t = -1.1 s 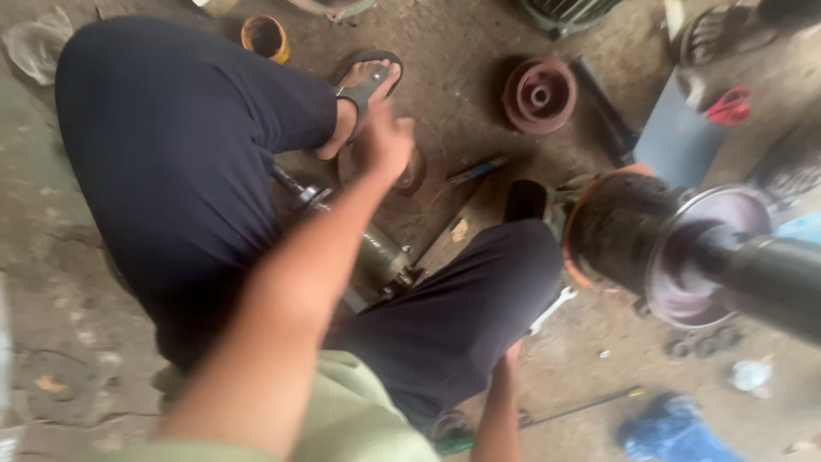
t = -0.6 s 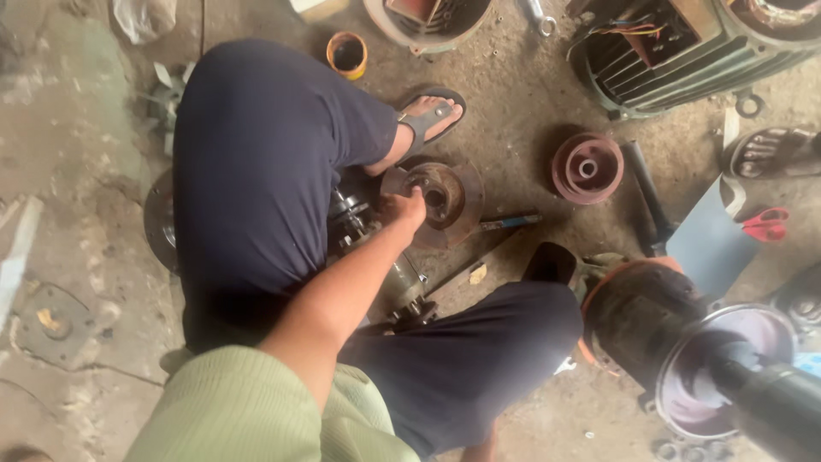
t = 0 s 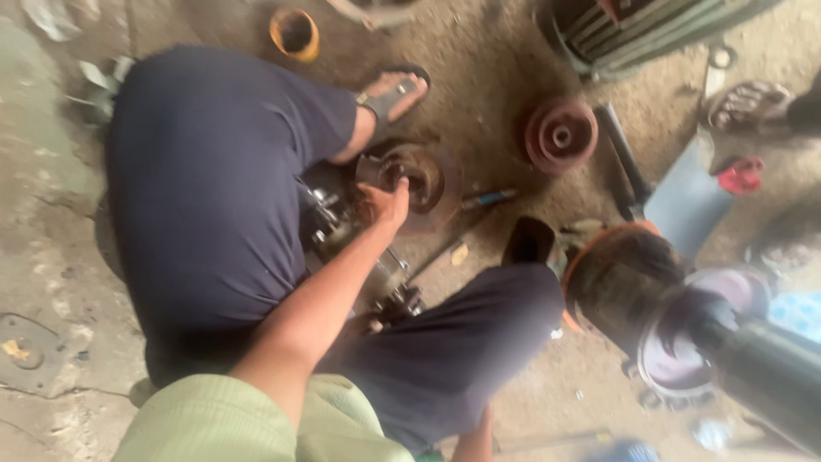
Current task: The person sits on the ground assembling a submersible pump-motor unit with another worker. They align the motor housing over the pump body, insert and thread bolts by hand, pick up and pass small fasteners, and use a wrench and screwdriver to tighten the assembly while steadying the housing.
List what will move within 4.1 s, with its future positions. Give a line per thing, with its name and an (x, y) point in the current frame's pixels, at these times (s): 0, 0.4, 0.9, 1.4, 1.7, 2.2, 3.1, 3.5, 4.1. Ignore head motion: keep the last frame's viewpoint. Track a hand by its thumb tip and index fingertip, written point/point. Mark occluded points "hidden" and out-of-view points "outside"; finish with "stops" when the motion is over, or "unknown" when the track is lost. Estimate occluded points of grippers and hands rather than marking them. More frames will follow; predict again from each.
rusty round flanged end cover: (410, 184) (487, 156) (506, 152) (517, 151) (538, 115) (551, 112) (555, 118) stops
left hand: (412, 173)/(355, 181) (474, 148)/(431, 151) (477, 152)/(446, 159) (511, 166)/(510, 171) (497, 105)/(506, 118) (552, 120)/(551, 114) (590, 328)/(636, 280) (544, 306)/(602, 249) (520, 302)/(585, 249)
right hand: (481, 338)/(466, 329) (481, 365)/(466, 353) (490, 349)/(475, 334) (498, 341)/(486, 326) (478, 333)/(513, 333) (486, 326)/(518, 324) (518, 310)/(526, 308) (505, 325)/(504, 321) (505, 339)/(493, 331)

